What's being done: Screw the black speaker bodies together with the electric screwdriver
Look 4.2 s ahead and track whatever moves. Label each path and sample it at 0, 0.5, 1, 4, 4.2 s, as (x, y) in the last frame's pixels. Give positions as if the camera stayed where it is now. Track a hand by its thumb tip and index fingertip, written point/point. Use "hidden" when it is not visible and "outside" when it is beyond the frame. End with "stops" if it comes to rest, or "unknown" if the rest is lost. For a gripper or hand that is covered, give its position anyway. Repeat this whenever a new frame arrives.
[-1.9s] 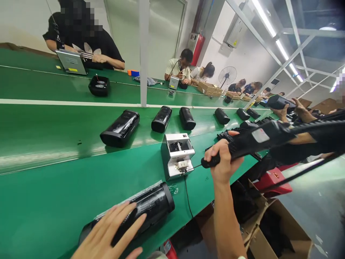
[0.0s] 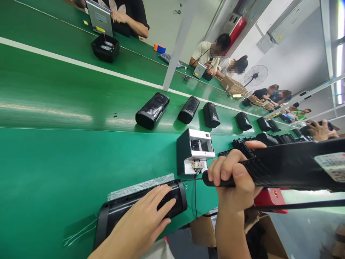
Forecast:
black electric screwdriver: (280, 167) hidden hidden (284, 150) (263, 145)
black speaker body: (141, 213) (159, 206) (153, 212) (141, 212) (142, 211)
left hand: (162, 212)/(174, 202) (174, 222)/(179, 208) (174, 223)/(179, 211) (168, 216)/(176, 211) (167, 216)/(176, 212)

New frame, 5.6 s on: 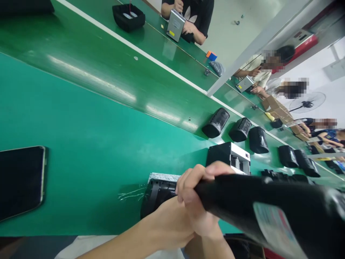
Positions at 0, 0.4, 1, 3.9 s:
black electric screwdriver: (264, 209) (231, 213) outside hidden
right hand: (184, 198)/(208, 181) (175, 216)/(203, 209) unknown

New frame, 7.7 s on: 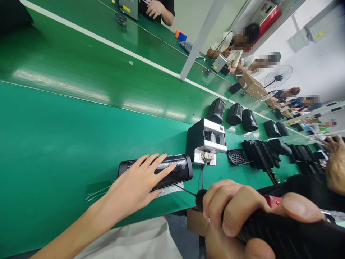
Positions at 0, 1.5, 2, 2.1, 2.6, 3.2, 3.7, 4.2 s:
black electric screwdriver: (275, 232) hidden hidden hidden (238, 221) (228, 211) (209, 200) hidden
left hand: (161, 188)/(174, 166) (166, 185)/(169, 186) (166, 187)/(167, 189) (166, 187)/(167, 190) (160, 188)/(174, 171) (160, 187)/(174, 171) (162, 187)/(174, 173) (155, 180)/(172, 167)

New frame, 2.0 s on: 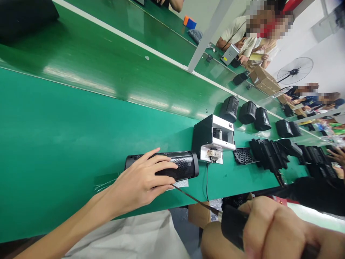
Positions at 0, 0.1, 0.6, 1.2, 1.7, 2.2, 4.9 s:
black electric screwdriver: hidden hidden (254, 230) (247, 221) (220, 203) hidden outside
left hand: (172, 183)/(173, 185) (171, 183)/(173, 185) (165, 182)/(179, 167) (165, 182)/(179, 167) (167, 182)/(179, 169) (161, 175)/(177, 163) (139, 180)/(136, 153)

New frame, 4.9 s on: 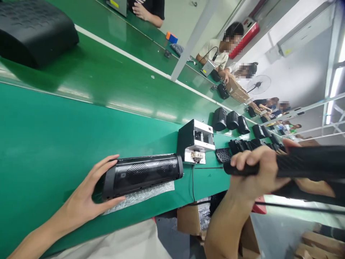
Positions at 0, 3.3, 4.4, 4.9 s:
black electric screwdriver: (288, 162) hidden (281, 233) (323, 192)
black speaker body: (143, 175) (138, 74) (176, 88) (176, 88)
left hand: (121, 191)/(116, 161) (129, 86)/(121, 77) unknown

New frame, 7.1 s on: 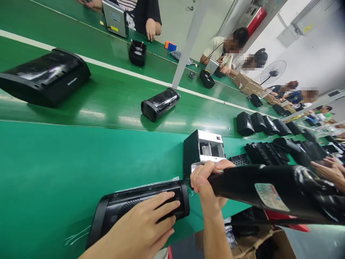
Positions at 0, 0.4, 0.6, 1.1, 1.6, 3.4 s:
black electric screwdriver: hidden hidden outside (310, 176) (329, 173) (304, 190)
left hand: (178, 227)/(178, 222) (171, 219)/(179, 218) (169, 219)/(178, 218) (169, 218)/(178, 217) (169, 218)/(179, 219) (174, 222)/(180, 220)

